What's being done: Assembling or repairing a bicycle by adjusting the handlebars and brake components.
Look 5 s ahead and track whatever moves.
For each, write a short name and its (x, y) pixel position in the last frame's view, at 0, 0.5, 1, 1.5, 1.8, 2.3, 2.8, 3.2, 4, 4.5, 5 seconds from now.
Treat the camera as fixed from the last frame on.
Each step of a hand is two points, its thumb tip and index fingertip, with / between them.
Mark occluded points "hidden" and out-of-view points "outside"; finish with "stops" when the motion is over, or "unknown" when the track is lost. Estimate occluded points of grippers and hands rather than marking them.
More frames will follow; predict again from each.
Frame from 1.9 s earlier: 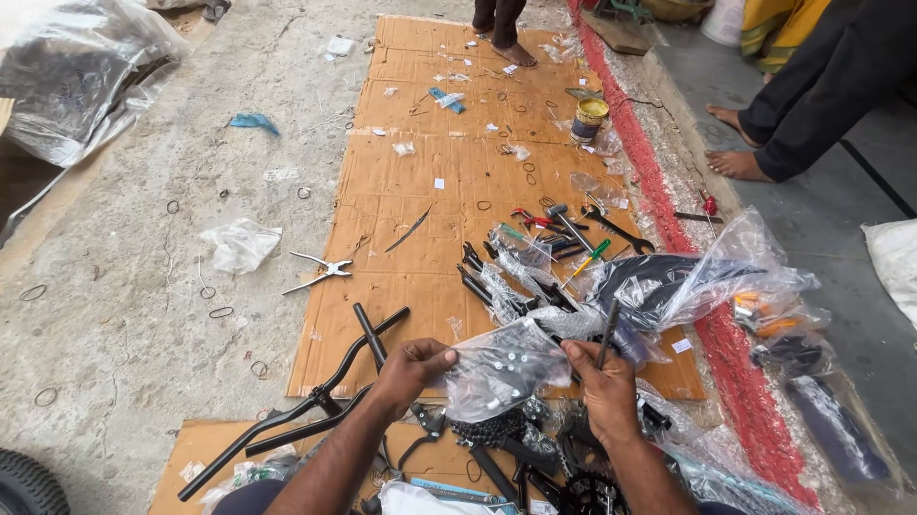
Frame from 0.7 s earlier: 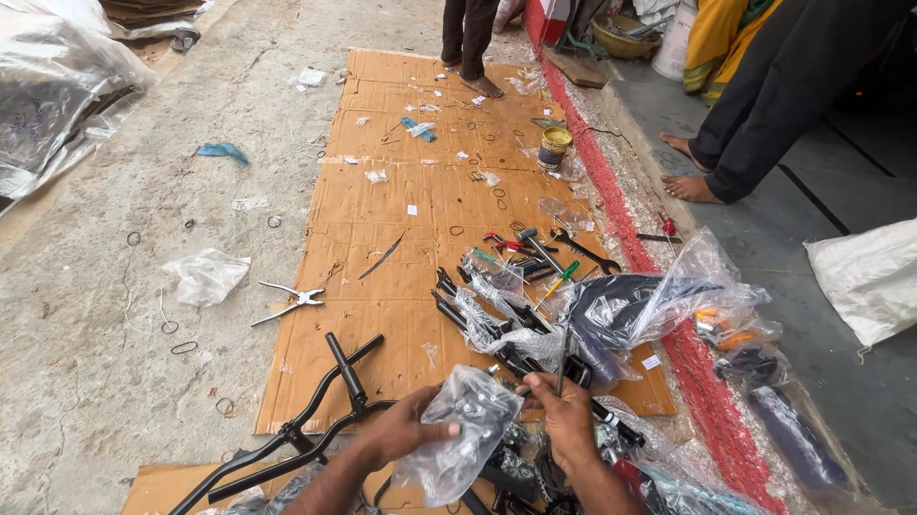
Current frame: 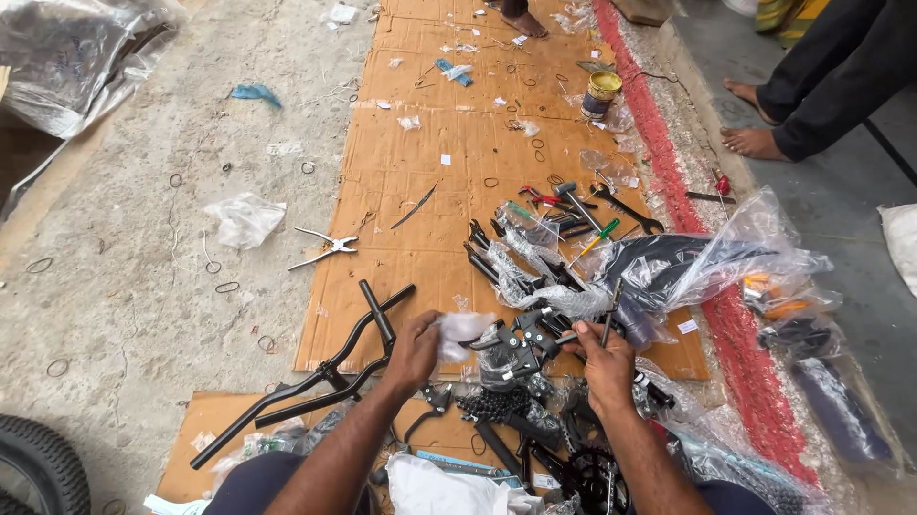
clear plastic bag: (461, 333) (473, 388) stops
black brake lever with shifter: (519, 348) (519, 318) (495, 352) (504, 351) (423, 315) (473, 350) (506, 349) (493, 351) (492, 344) (497, 345) (499, 349)
metal T-handle socket wrench: (609, 318) (621, 317) (543, 330) (582, 327) (620, 324) (586, 340) (548, 359) (528, 354) (522, 388) (517, 377) (518, 387)
left hand: (433, 330)/(451, 321) (462, 345)/(461, 328) (498, 381)/(505, 357) (483, 372)/(489, 354) (442, 326)/(440, 317) (472, 354)/(470, 353) (468, 337)/(468, 313) (490, 383)/(497, 374) (481, 350)/(483, 349) (490, 361)/(489, 349) (492, 359)/(493, 359)
right hand: (580, 327)/(574, 328) (584, 324)/(573, 326) (520, 361)/(506, 347) (537, 366)/(531, 349) (599, 332)/(600, 322) (506, 377)/(527, 334) (535, 365)/(520, 385) (514, 376)/(516, 392) (519, 368)/(516, 356) (520, 367)/(515, 352) (516, 379)/(514, 359)

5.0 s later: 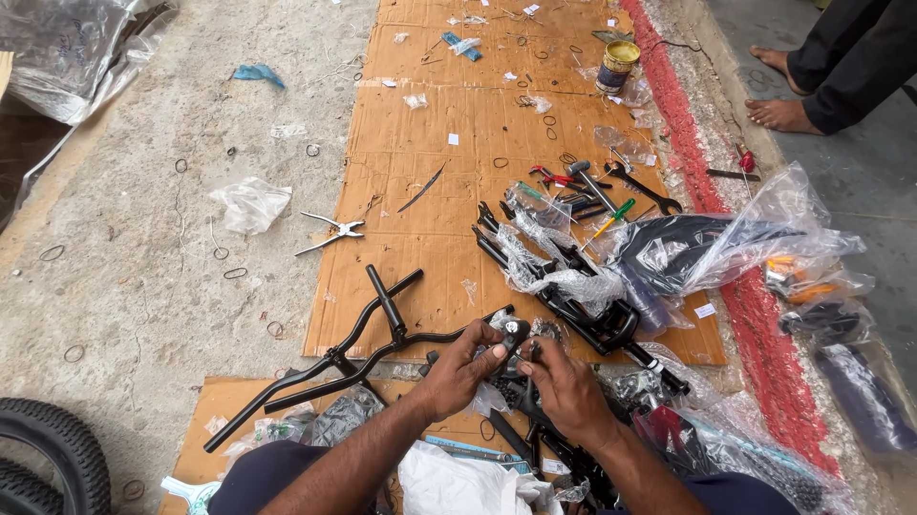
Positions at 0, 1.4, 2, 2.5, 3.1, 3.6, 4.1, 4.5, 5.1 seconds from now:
metal T-handle socket wrench: (530, 375) (521, 368) (528, 379) (520, 386) (513, 396) (510, 392) (533, 361) (529, 355) (535, 382)
left hand: (503, 347)/(504, 346) (496, 343)/(499, 352) (501, 349)/(500, 355) (505, 359)/(501, 366) (501, 351)/(502, 345) (503, 352)/(503, 343) (500, 345)/(503, 342) (505, 352)/(506, 350) (507, 356)/(510, 350)
right hand: (528, 367)/(526, 346) (522, 370)/(519, 358) (520, 379)/(522, 372) (533, 387)/(516, 373) (538, 356)/(524, 354) (532, 359)/(523, 353) (526, 364)/(525, 359) (534, 375)/(522, 360) (527, 378)/(521, 373)

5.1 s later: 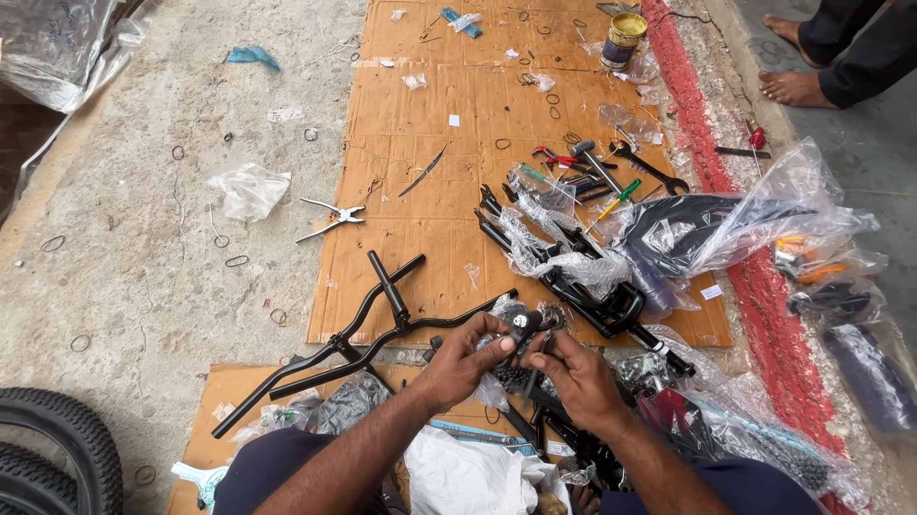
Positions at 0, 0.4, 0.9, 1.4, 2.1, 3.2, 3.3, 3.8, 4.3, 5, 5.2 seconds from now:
metal T-handle socket wrench: (539, 365) (535, 359) (562, 324) (531, 369) (547, 349) (556, 324) (560, 320) (540, 361) (544, 357) (520, 391) (525, 378)
left hand: (510, 340)/(513, 333) (502, 330)/(507, 324) (509, 336)/(513, 329) (503, 330)/(506, 318) (512, 339)/(505, 315) (505, 330)/(507, 339) (506, 331)/(507, 340) (511, 338)/(510, 343) (511, 337)/(512, 345) (509, 340)/(513, 337) (500, 331)/(507, 337)
right hand: (531, 361)/(525, 356) (538, 351)/(529, 346) (543, 360)/(527, 345) (548, 346)/(542, 343) (539, 355)/(534, 341) (534, 367)/(522, 352) (533, 369)/(523, 352) (536, 372)/(529, 356) (537, 371)/(529, 360) (542, 357)/(532, 349) (545, 348)/(532, 344)

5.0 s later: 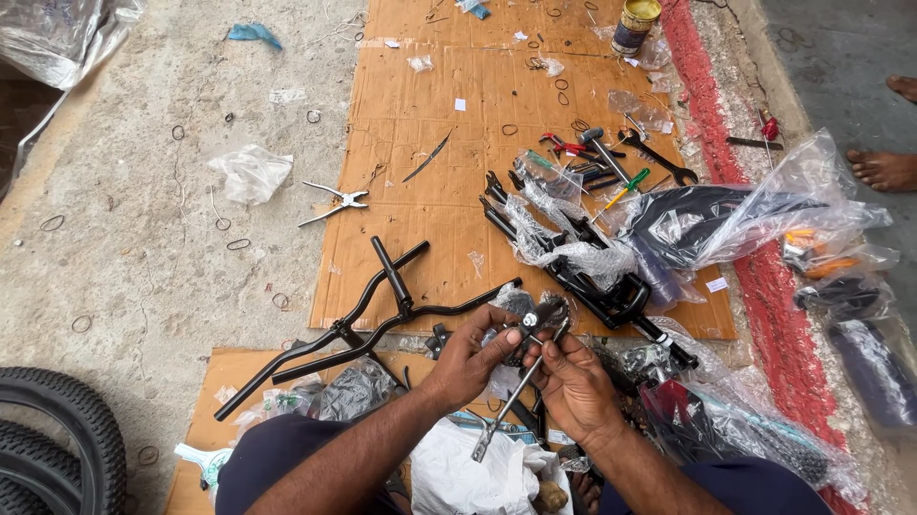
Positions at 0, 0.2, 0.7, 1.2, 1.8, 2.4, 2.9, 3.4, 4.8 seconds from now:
black brake lever with shifter: (533, 320) (519, 310) (518, 314) (519, 315) (523, 315) (541, 332) (509, 298) (523, 315) (537, 329)
metal T-handle socket wrench: (524, 382) (530, 369) (545, 335) (535, 346) (551, 337) (519, 389) (566, 345) (539, 353) (597, 329)
left hand: (515, 331)/(519, 328) (507, 321)/(513, 327) (510, 323)/(516, 337) (510, 326)/(514, 344) (519, 332)/(518, 343) (533, 354)/(519, 326) (511, 320)/(508, 309) (513, 323)/(513, 331) (530, 342)/(524, 349)
right hand: (548, 348)/(538, 340) (552, 340)/(538, 335) (539, 344)/(537, 330) (546, 356)/(527, 336) (532, 350)/(532, 339) (549, 343)/(536, 340) (573, 326)/(560, 322) (550, 355)/(546, 341) (563, 363)/(558, 356)

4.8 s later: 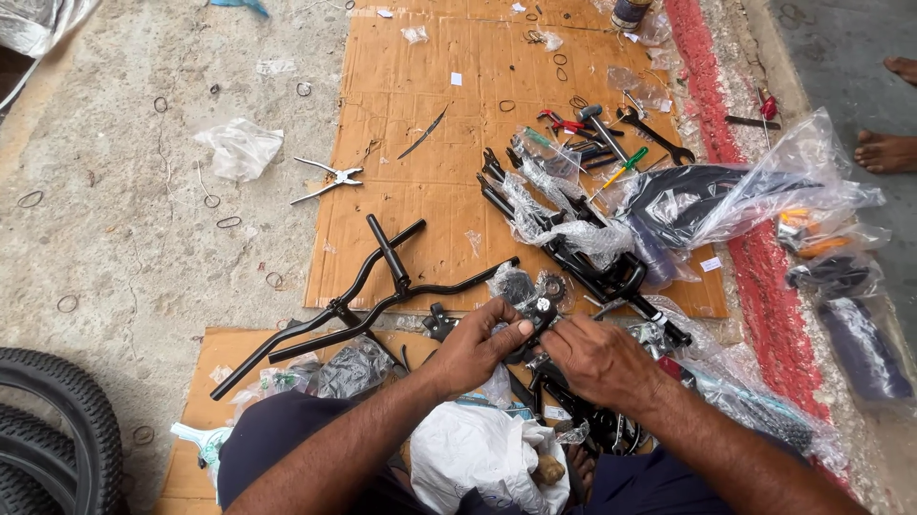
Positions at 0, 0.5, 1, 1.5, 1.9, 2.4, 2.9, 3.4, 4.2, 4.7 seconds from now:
black brake lever with shifter: (534, 315) (534, 312) (510, 288) (499, 276) (521, 296) (536, 304) (509, 286) (521, 298) (511, 282) (516, 289)
metal T-handle socket wrench: (595, 315) (555, 352) (585, 311) (573, 302) (586, 298) (570, 310) (523, 350) (578, 290) (548, 348) (525, 345)
left hand: (528, 328)/(521, 335) (530, 330)/(525, 331) (506, 314)/(483, 280) (482, 289)/(483, 288) (507, 308)/(508, 295) (518, 322)/(513, 298) (502, 302)/(494, 293) (513, 309)/(501, 297) (500, 297)/(491, 290) (502, 299)/(492, 292)
right hand: (560, 349)/(556, 342) (539, 346)/(533, 350) (570, 307)/(557, 324) (543, 327)/(536, 328) (547, 324)/(552, 312) (553, 323)/(547, 318) (534, 344)/(518, 337) (589, 292)/(588, 290) (601, 320)/(561, 341) (564, 325)/(557, 330)

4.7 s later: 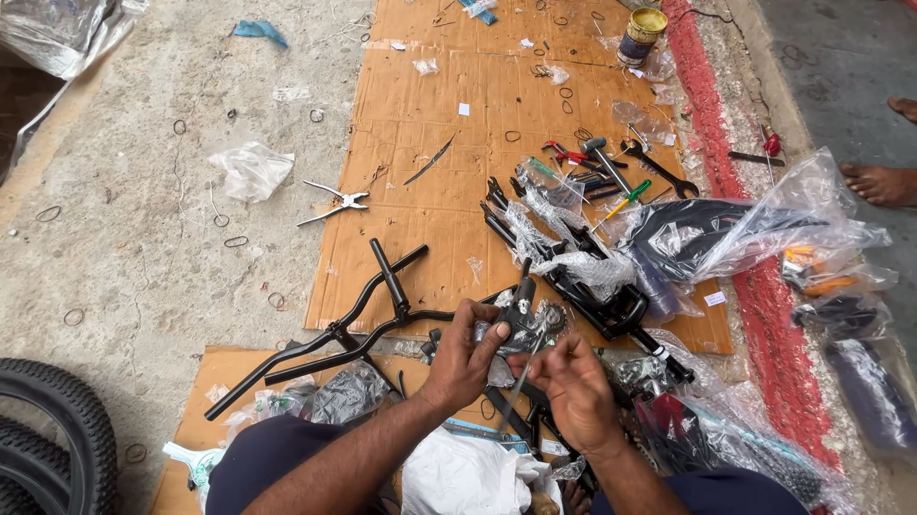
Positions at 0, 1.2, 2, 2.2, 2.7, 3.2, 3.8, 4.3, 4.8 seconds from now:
black brake lever with shifter: (517, 315) (513, 316) (439, 347) (442, 351) hidden hidden hidden hidden hidden
black brake lever with shifter: (431, 345) (431, 345) (423, 352) (422, 353) (476, 335) (499, 323) (529, 311) (524, 310) (514, 298)
metal T-handle socket wrench: (524, 372) (533, 343) (548, 345) (550, 341) (580, 320) (539, 355) (564, 367) (565, 356) (536, 387)
left hand: (502, 325)/(493, 317) (498, 324)/(489, 323) (438, 353)/(413, 350) (442, 357)/(425, 359) (489, 336)/(471, 331) (490, 303)/(488, 319) (512, 330)/(506, 301) (514, 327)/(522, 322) (505, 320)/(514, 303)
right hand: (564, 353)/(557, 358) (530, 343)/(525, 336) (551, 328)/(548, 320) (545, 329)/(543, 321) (572, 316)/(569, 318) (507, 354)/(502, 348) (553, 331)/(533, 337) (564, 326)/(552, 339) (548, 344)/(542, 336)

